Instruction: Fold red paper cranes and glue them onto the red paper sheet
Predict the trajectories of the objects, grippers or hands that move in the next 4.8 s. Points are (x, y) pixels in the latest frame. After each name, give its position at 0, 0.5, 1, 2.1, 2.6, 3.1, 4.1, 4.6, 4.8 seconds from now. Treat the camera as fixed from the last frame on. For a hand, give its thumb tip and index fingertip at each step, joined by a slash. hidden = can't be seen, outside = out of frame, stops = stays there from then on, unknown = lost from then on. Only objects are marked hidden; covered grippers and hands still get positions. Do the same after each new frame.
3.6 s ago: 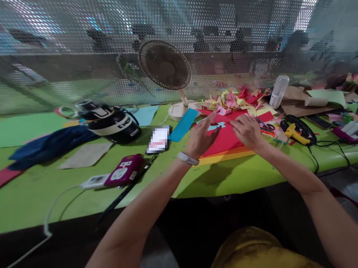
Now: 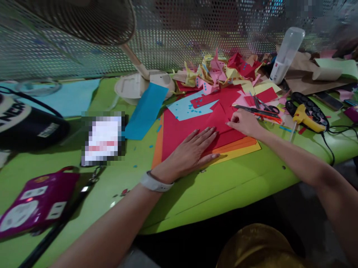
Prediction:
right hand: (227, 122)/(232, 125) (227, 123)/(232, 125) (226, 123)/(232, 125) (214, 153)/(210, 130) (218, 153)/(216, 127) (227, 133)/(227, 117) (238, 129)/(247, 127) (221, 138)/(234, 134) (219, 139)/(232, 135)

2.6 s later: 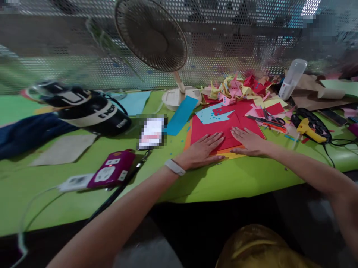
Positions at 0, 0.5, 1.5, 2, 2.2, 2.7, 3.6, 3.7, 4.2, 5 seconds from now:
slim black craft knife: (262, 121) (262, 121) (262, 121) (262, 121) (262, 121) (262, 121) (262, 114) (254, 116) (249, 130) (249, 136)
left hand: (224, 158)/(225, 138) (216, 158)/(217, 138) (214, 159)/(215, 139) (232, 134)/(221, 142) (236, 138)/(223, 143) (213, 143)/(198, 149) (227, 148)/(228, 132) (227, 149)/(228, 131) (227, 154)/(231, 135) unknown
right hand: (230, 152)/(229, 132) (238, 137)/(239, 124) (247, 135)/(255, 134) (233, 141)/(243, 139) (231, 141)/(242, 139) (232, 139)/(243, 139) (267, 120)/(265, 117) (261, 122)/(258, 119) (255, 131)/(252, 131) (254, 137)/(250, 136)

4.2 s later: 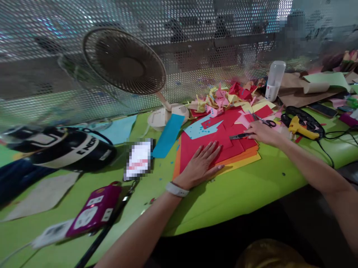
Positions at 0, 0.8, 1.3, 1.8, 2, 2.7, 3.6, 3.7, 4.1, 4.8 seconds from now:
slim black craft knife: (242, 136) (243, 142) (241, 144) (240, 144) (240, 140) (239, 141) (235, 142) (236, 141) (237, 142) (233, 145)
right hand: (248, 137)/(246, 137) (248, 144)/(244, 142) (247, 145)/(241, 143) (246, 145)/(240, 144) (247, 141)/(242, 139) (245, 142)/(239, 139) (243, 142)/(238, 140) (244, 142)/(238, 140) (243, 143)/(237, 140) (240, 146)/(236, 144)

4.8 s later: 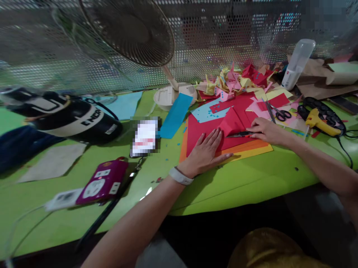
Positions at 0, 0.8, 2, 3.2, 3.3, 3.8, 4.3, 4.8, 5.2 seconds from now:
left hand: (230, 155)/(224, 131) (228, 155)/(224, 132) (229, 158)/(227, 134) (230, 158)/(227, 134) (230, 158)/(227, 133) (214, 137)/(219, 133) (218, 137)/(220, 133) (218, 139)/(221, 133) (217, 141)/(220, 132)

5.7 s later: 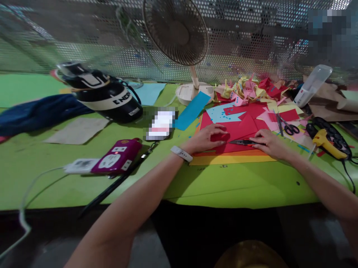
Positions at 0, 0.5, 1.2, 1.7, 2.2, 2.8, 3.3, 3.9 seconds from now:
red folding paper: (236, 130) (236, 130) (237, 131) (237, 130) (235, 131) (243, 138) (244, 142) (227, 141)
slim black craft knife: (244, 142) (239, 144) (270, 125) (273, 129) stops
red paper offcut strip: hidden hidden hidden (251, 129) (281, 119) stops
left hand: (225, 143)/(229, 135) (224, 146)/(227, 136) (228, 140)/(222, 132) (228, 141)/(229, 139) (235, 161)/(242, 141) (236, 161)/(242, 137) (228, 141)/(237, 137) (215, 124)/(215, 125)
right hand: (252, 145)/(246, 142) (251, 146)/(245, 142) (272, 128)/(272, 125) (255, 143)/(253, 126) (290, 119)/(301, 108) (252, 133)/(254, 127) (241, 131)/(237, 131) (235, 144)/(233, 131)

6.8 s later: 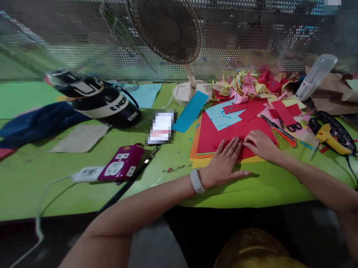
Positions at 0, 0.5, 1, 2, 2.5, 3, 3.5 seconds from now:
left hand: (248, 176)/(245, 142) (247, 172)/(243, 143) (244, 172)/(245, 143) (243, 174)/(244, 144) (243, 175)/(244, 144) (245, 171)/(244, 144) (228, 171)/(223, 144)
right hand: (244, 143)/(245, 144) (244, 145)/(245, 144) (251, 143)/(254, 143) (239, 156)/(241, 137) (236, 167)/(239, 144) (242, 167)/(242, 145) (249, 165)/(247, 141)

